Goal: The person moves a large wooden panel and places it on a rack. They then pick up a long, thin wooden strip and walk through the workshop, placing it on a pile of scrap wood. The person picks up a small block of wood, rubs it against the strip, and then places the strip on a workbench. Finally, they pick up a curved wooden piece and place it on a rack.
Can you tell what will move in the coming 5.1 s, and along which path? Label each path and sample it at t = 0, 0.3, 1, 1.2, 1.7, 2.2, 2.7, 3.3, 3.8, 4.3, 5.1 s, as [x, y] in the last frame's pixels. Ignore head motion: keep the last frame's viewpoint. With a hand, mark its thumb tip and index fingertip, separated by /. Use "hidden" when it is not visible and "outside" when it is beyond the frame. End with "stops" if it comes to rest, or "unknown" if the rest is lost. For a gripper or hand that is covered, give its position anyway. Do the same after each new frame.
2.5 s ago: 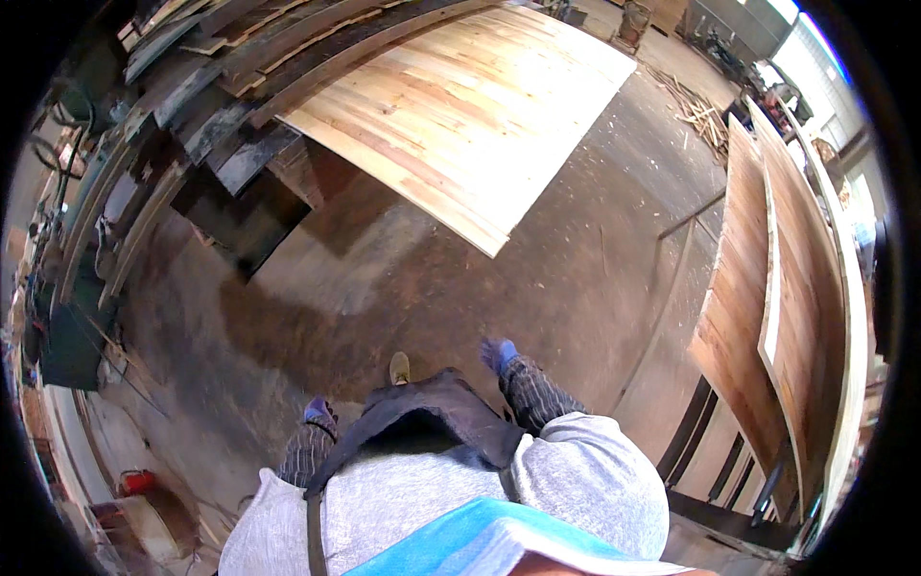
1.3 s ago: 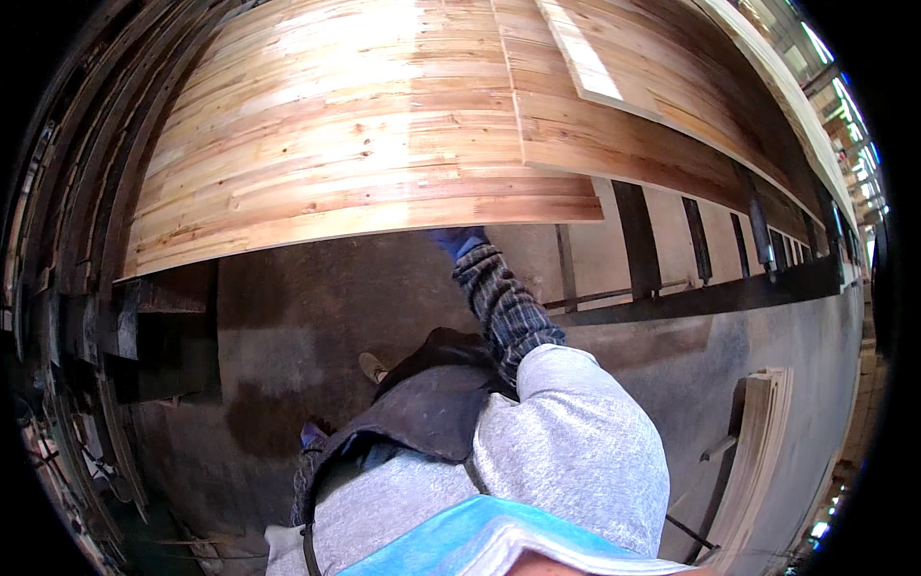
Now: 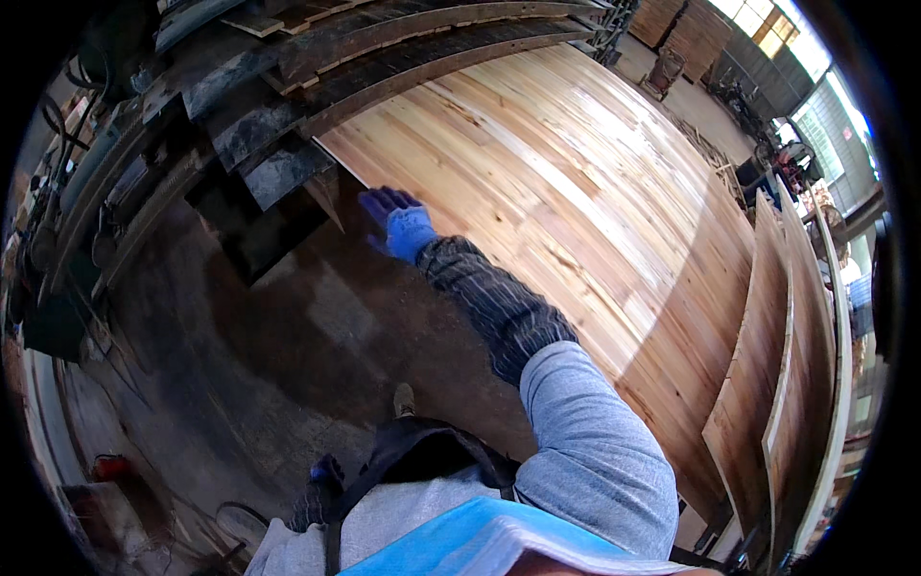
large laminated wooden panel: [576, 216] [521, 186] [449, 93] [417, 77] [332, 50] [314, 34] [325, 53] [309, 50] [328, 105] stops
left hand: [329, 450]/[333, 453] [307, 390]/[315, 390] [286, 118]/[306, 121] [283, 106]/[303, 106] [300, 111]/[319, 117] [293, 147]/[306, 154] [242, 171]/[251, 176] [247, 164]/[255, 171] [259, 178]/[269, 184] [265, 173]/[272, 180] [251, 150]/[255, 154]
right hand: [381, 222]/[367, 194] [406, 225]/[385, 199] [411, 224]/[400, 197] [416, 223]/[407, 197] [359, 170]/[381, 148] [295, 112]/[305, 97] [275, 110]/[280, 98] [304, 152]/[321, 160] [343, 204]/[356, 208] [342, 217]/[354, 224] [286, 102]/[292, 96]

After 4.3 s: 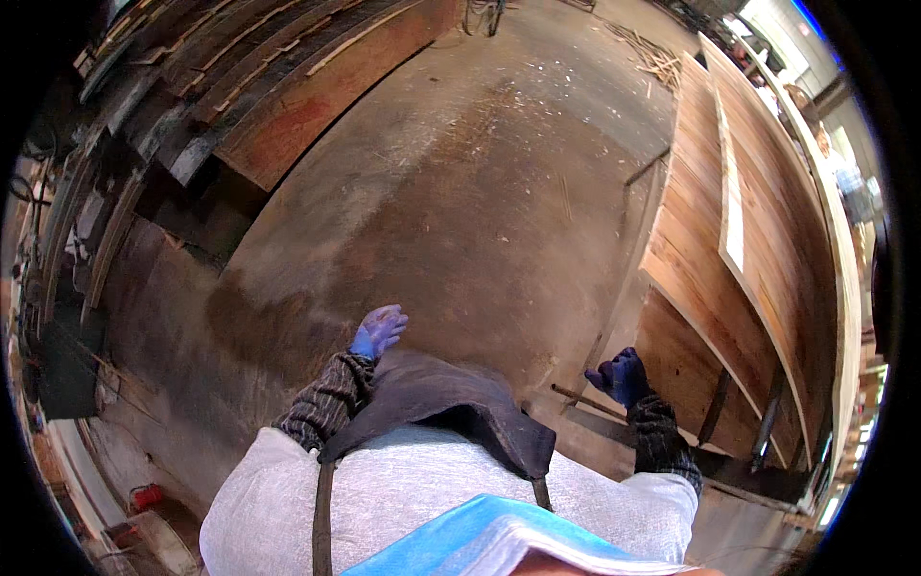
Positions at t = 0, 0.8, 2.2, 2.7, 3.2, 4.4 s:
left hand: [394, 313]/[397, 309] [310, 261]/[313, 260] [424, 194]/[424, 203] [495, 187]/[490, 197] [491, 167]/[485, 174] [506, 92]/[501, 96]
right hand: [591, 376]/[608, 380] [348, 181]/[346, 165] [319, 26]/[312, 21] outside [332, 4]/outside outside

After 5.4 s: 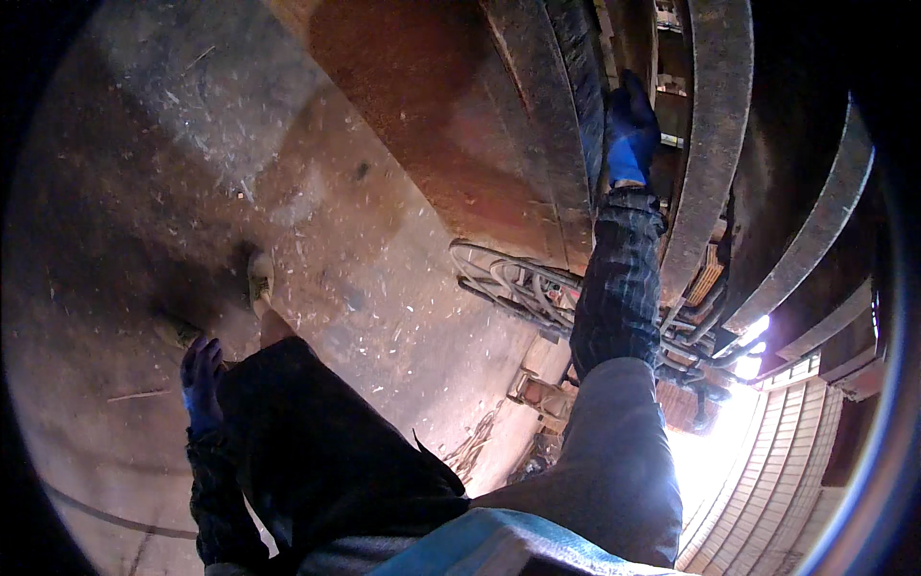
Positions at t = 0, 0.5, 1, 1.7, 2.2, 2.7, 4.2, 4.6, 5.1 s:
left hand: [207, 352]/[204, 336] [206, 362]/[206, 347] [195, 367]/[198, 353] [121, 402]/[120, 385] [83, 357]/[86, 341] [52, 357]/[58, 336] unknown
right hand: [617, 94]/[622, 79] [609, 86]/[611, 81] [604, 85]/[609, 80] [448, 9]/outside unknown

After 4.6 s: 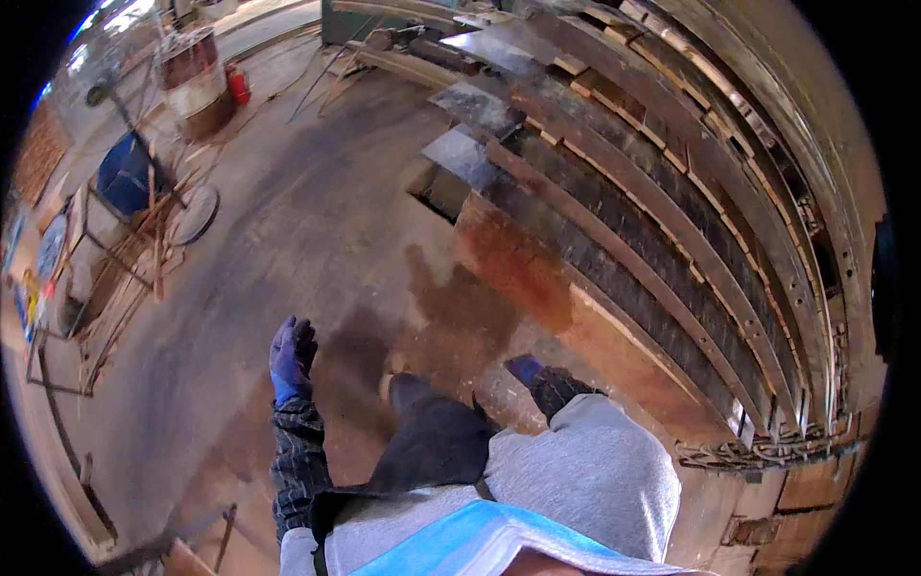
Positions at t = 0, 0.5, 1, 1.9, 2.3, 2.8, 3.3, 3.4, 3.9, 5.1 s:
left hand: [296, 326]/[301, 315] [260, 250]/[269, 250] [215, 225]/[221, 222] [262, 201]/[266, 201] [269, 194]/[272, 197] [243, 216]/[248, 218] [223, 232]/[228, 235] [220, 243]/[225, 247] [233, 186]/[239, 190] [275, 84]/[274, 85]
right hand: [517, 364]/[521, 363] [415, 238]/[411, 236] [395, 24]/[406, 17] outside [581, 63]/[589, 62] [578, 63]/[593, 73] [429, 129]/[441, 118] [415, 158]/[426, 148] [434, 268]/[440, 279] [365, 101]/[367, 105]

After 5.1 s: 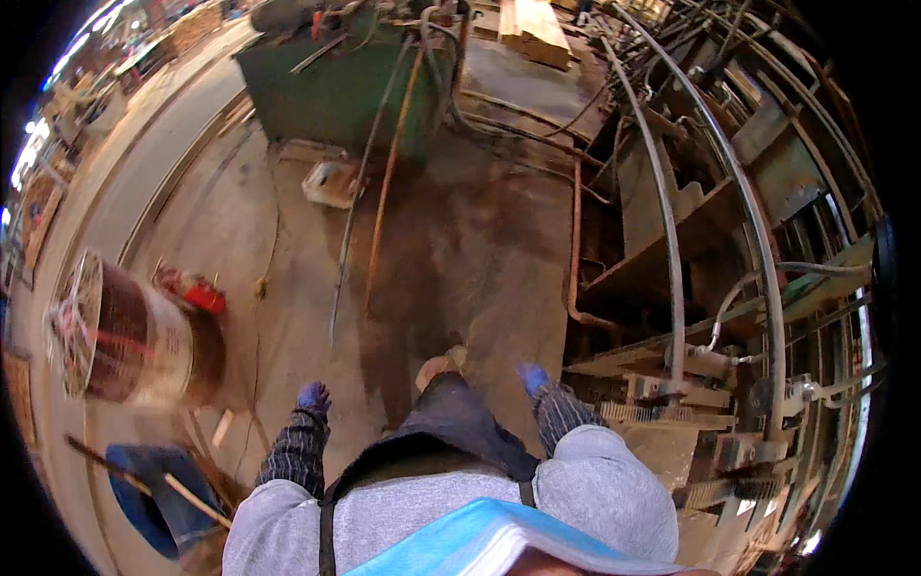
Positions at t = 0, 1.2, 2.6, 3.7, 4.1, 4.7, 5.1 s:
left hand: [316, 383]/[318, 388] [434, 155]/[436, 155] [472, 52]/[473, 57] [491, 43]/[488, 42] [498, 42]/[496, 48] [491, 46]/[491, 51] [490, 51]/[489, 57]
right hand: [512, 369]/[512, 367] [558, 205]/[559, 211] [539, 54]/[539, 58] [549, 50]/[550, 53] stops

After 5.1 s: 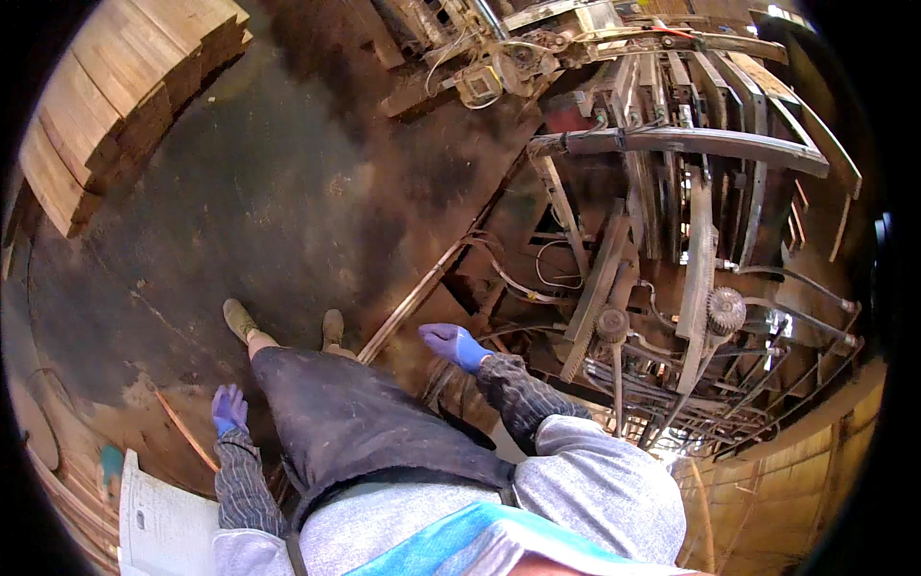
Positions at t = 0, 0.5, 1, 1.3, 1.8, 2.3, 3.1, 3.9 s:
long thin wooden strip: [194, 442] [194, 442] [194, 442] [217, 478] [230, 476] [192, 406] [499, 409] [585, 488]
left hand: [219, 389]/[223, 381] [217, 400]/[222, 394] [221, 436]/[202, 438] [277, 499]/[255, 512] [282, 531]/[291, 521] [205, 472]/[212, 472] [489, 407]/[483, 398] [578, 464]/[579, 460]
right hand: [427, 339]/[424, 332] [417, 355]/[414, 351] [409, 324]/[403, 315] [416, 296]/[409, 291] [416, 320]/[413, 315] [407, 370]/[405, 363] [476, 450]/[472, 448] [584, 466]/[582, 460]

